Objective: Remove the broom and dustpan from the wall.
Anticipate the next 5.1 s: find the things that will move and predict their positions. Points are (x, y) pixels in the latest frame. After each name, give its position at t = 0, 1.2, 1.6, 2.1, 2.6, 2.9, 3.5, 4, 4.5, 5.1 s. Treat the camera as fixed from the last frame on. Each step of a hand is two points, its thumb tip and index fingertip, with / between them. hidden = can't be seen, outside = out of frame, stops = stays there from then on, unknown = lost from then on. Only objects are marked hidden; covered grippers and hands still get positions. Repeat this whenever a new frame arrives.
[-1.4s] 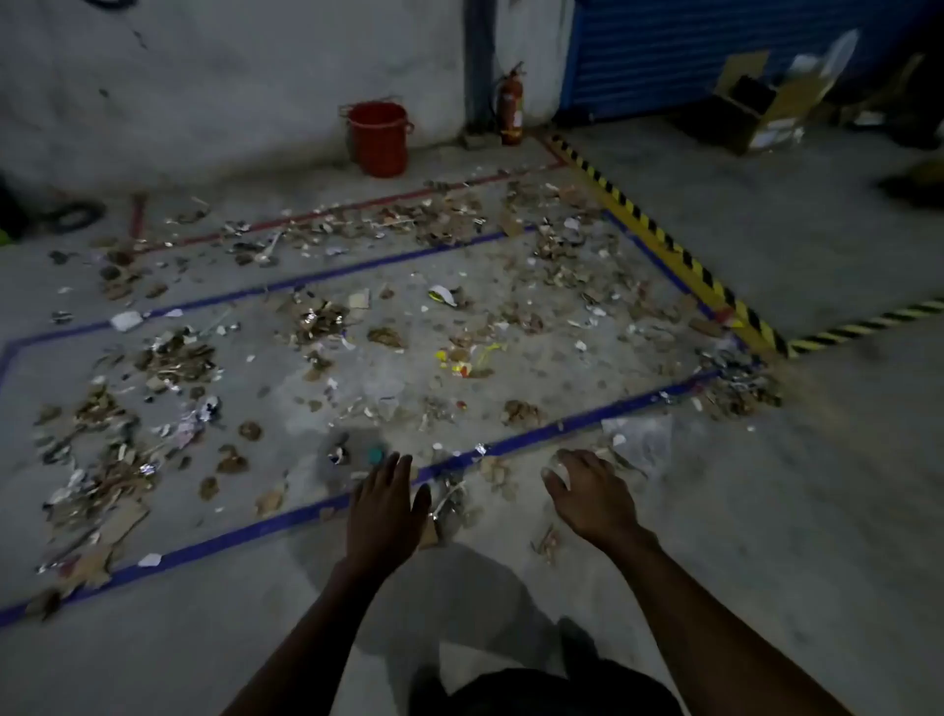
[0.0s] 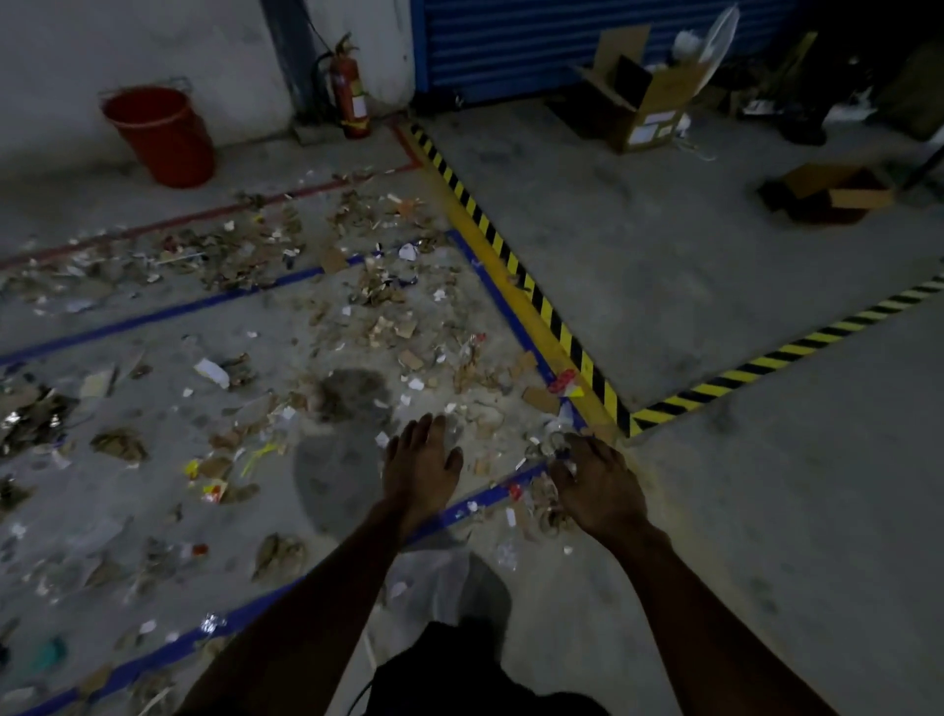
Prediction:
left hand: (457, 447)/(439, 414) (555, 156)/(535, 157) (510, 58)/(491, 59) outside outside outside outside outside outside outside
right hand: (553, 462)/(568, 436) (598, 121)/(595, 117) (544, 45)/(540, 42) outside outside outside outside outside outside outside

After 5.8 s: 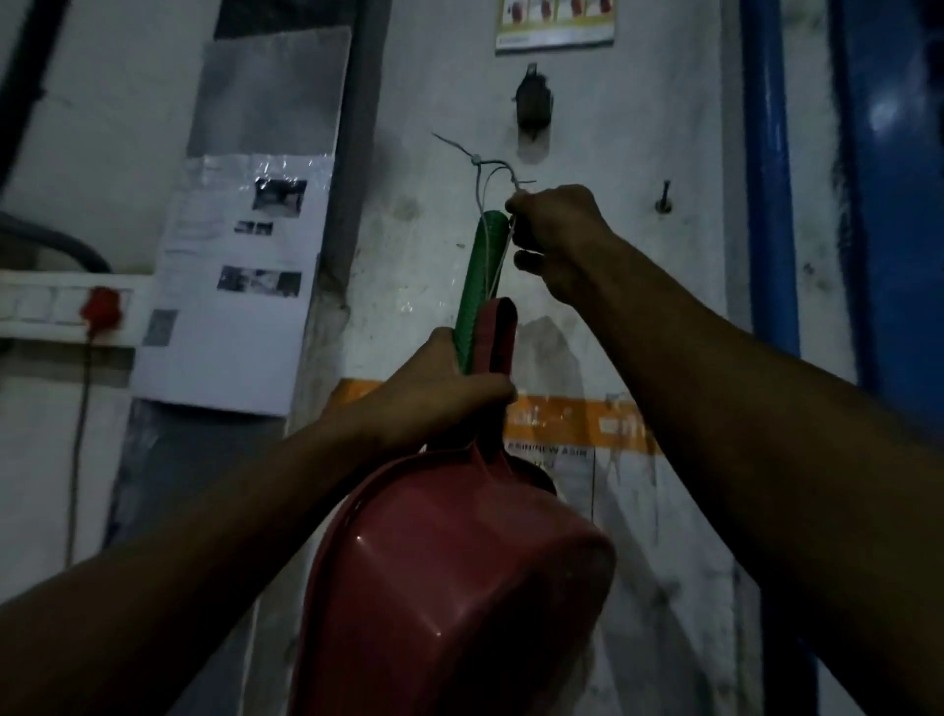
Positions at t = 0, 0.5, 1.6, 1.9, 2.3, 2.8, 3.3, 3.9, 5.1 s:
grass broom with green handle: (475, 303) (299, 668) hidden hidden hidden hidden hidden hidden hidden
red plastic dustpan: (450, 576) outside hidden hidden hidden hidden hidden hidden hidden
left hand: (514, 387)/(487, 373) outside unknown
right hand: (506, 209)/(509, 214) (374, 417)/(370, 450) unknown

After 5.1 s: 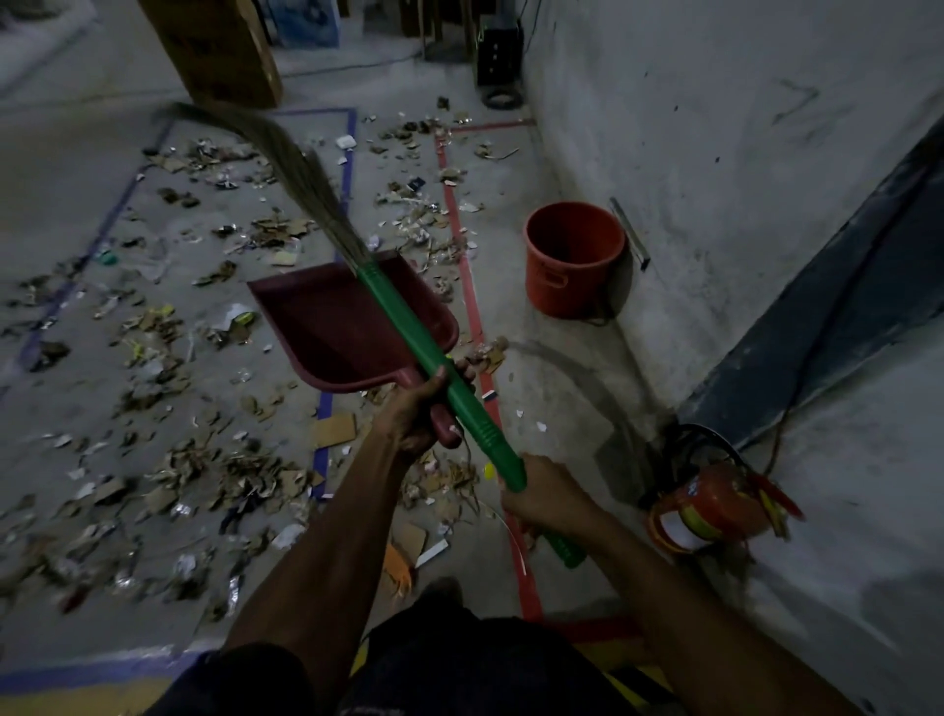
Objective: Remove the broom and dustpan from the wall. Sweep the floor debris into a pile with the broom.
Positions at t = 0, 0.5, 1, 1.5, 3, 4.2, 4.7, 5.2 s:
grass broom with green handle: (381, 288) (444, 286) (398, 306) (403, 396) (172, 418) (338, 478) (377, 598) (361, 506)
red plastic dustpan: hidden (333, 391) (339, 403) (325, 407) (238, 421) (320, 609) (349, 699) (370, 715)
cardboard and paper scraps: (425, 244) (425, 244) (425, 244) (425, 244) (425, 244) (425, 244) (425, 244) (351, 401)
right hand: (499, 496)/(507, 489) (498, 456)/(512, 466) (403, 455)/(419, 456) (371, 470)/(373, 466) (342, 514)/(357, 485) (445, 505)/(451, 499) (454, 575)/(456, 567) (433, 533)/(433, 523)

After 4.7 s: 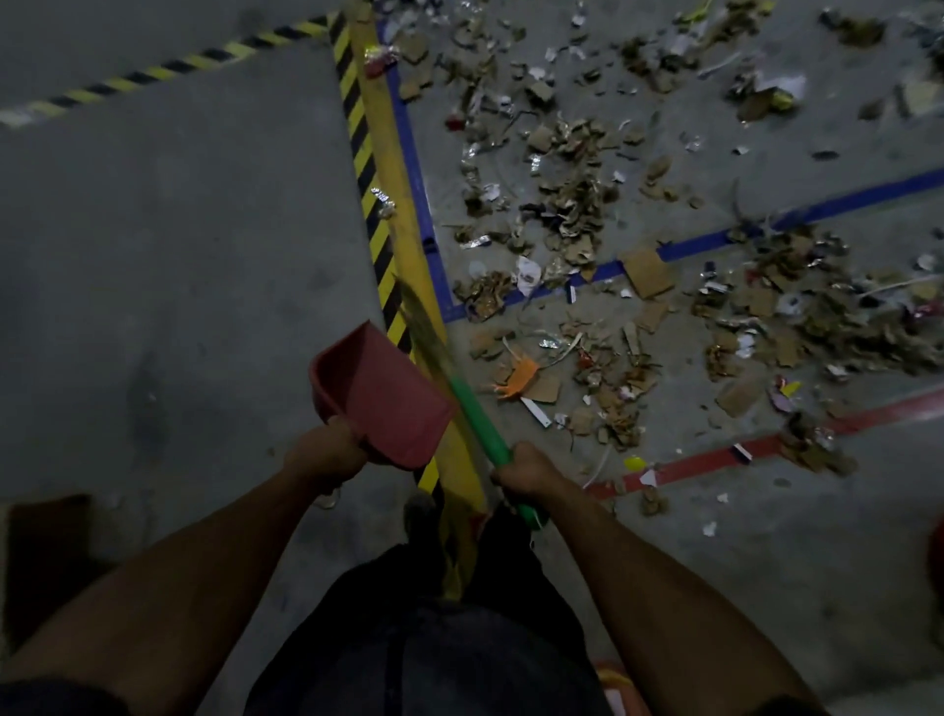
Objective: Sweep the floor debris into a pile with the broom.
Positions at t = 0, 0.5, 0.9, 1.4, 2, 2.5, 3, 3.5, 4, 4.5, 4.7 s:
grass broom with green handle: (463, 396) (548, 353) (474, 435) (526, 429) (555, 475) (639, 444) (701, 477) (616, 516) (707, 442) (702, 348) (704, 367)
red plastic dustpan: (381, 396) (373, 417) (355, 425) (351, 437) (412, 467) (466, 475) (475, 493) (495, 497) (517, 411) (547, 258) (571, 249)
cardboard and paper scraps: (789, 310) (765, 322) (757, 337) (748, 350) (777, 361) (799, 361) (791, 353) (819, 380) (838, 355) (792, 278) (792, 278)
left hand: (362, 445)/(359, 429) (344, 490)/(344, 476) (322, 500)/(324, 484) (313, 512)/(318, 494) (375, 541)/(380, 519) (439, 558)/(442, 550) (454, 582)/(449, 570) (471, 576)/(471, 578) (488, 482)/(478, 481) (506, 304)/(498, 298) (522, 295)/(509, 281)
right hand: (494, 476)/(503, 475) (533, 443)/(546, 438) (502, 548)/(505, 516) (512, 533)/(521, 514) (579, 567)/(583, 567) (640, 568)/(647, 536) (718, 570)/(718, 561) (643, 637)/(645, 596) (696, 556)/(713, 526) (605, 462)/(639, 450) (578, 455)/(604, 451)

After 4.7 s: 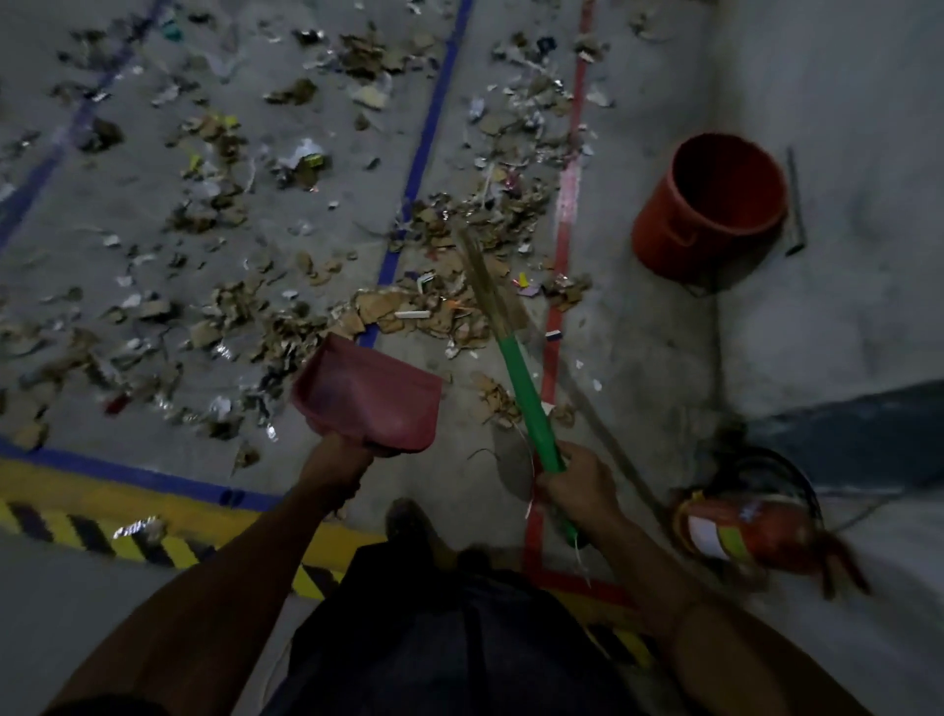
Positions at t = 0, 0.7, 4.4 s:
grass broom with green handle: (512, 354) (617, 482) (502, 273)
red plastic dustpan: (367, 394) (450, 358) (362, 212)
cardboard and paper scraps: (472, 258) (472, 258) (437, 151)
left hand: (380, 456)/(362, 461) (448, 393)/(425, 389) (352, 242)/(347, 245)
right hand: (536, 481)/(538, 456) (548, 542)/(554, 549) (450, 338)/(460, 337)

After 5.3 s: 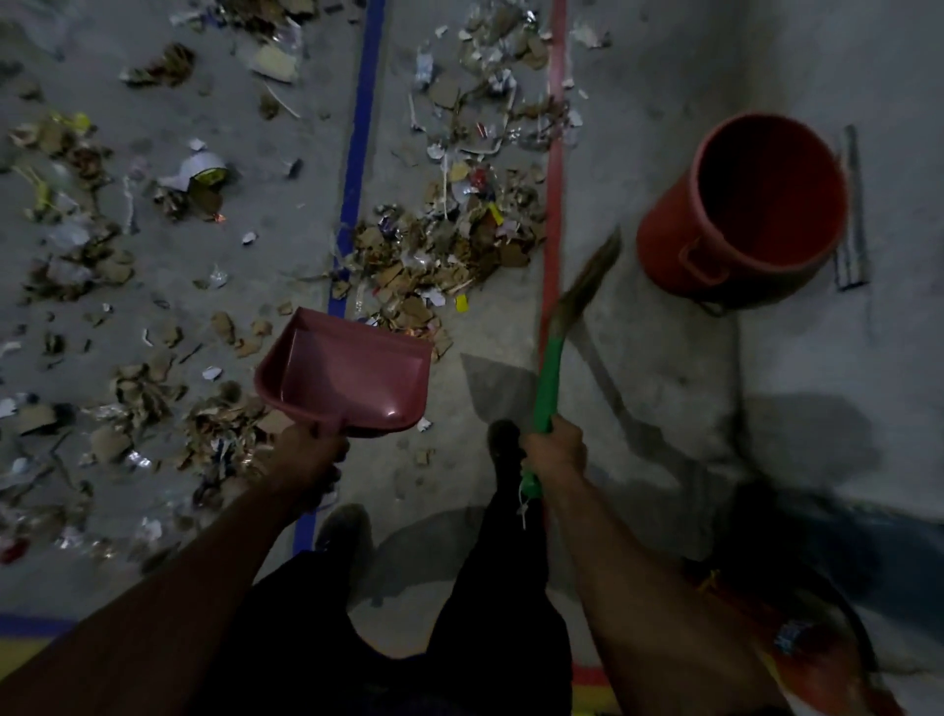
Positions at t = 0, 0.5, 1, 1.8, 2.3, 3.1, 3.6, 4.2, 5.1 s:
grass broom with green handle: (555, 351) (525, 206) (534, 151) (531, 344) (483, 468) (569, 446) (500, 377) (480, 310) (555, 324)
red plastic dustpan: (345, 373) (412, 366) (409, 365) (443, 563) (483, 646) (556, 631) (544, 566) (528, 536) (524, 476)
cardboard and paper scraps: (435, 251) (480, 200) (477, 184) (544, 297) (544, 297) (524, 289) (524, 265) (509, 229) (551, 159)
left hand: (339, 447)/(339, 451) (440, 440)/(439, 441) (450, 433)/(442, 428) (504, 610)/(501, 610) (562, 637)/(557, 648) (635, 585)/(623, 592) (617, 546)/(620, 548) (605, 525)/(605, 530) (599, 472)/(591, 478)
right hand: (524, 439)/(530, 430) (524, 278)/(534, 272) (559, 259)/(556, 247) (630, 431)/(615, 394) (643, 444)/(590, 423) (656, 393)/(637, 399) (594, 383)/(591, 382) (540, 331)/(542, 324) (651, 354)/(637, 350)

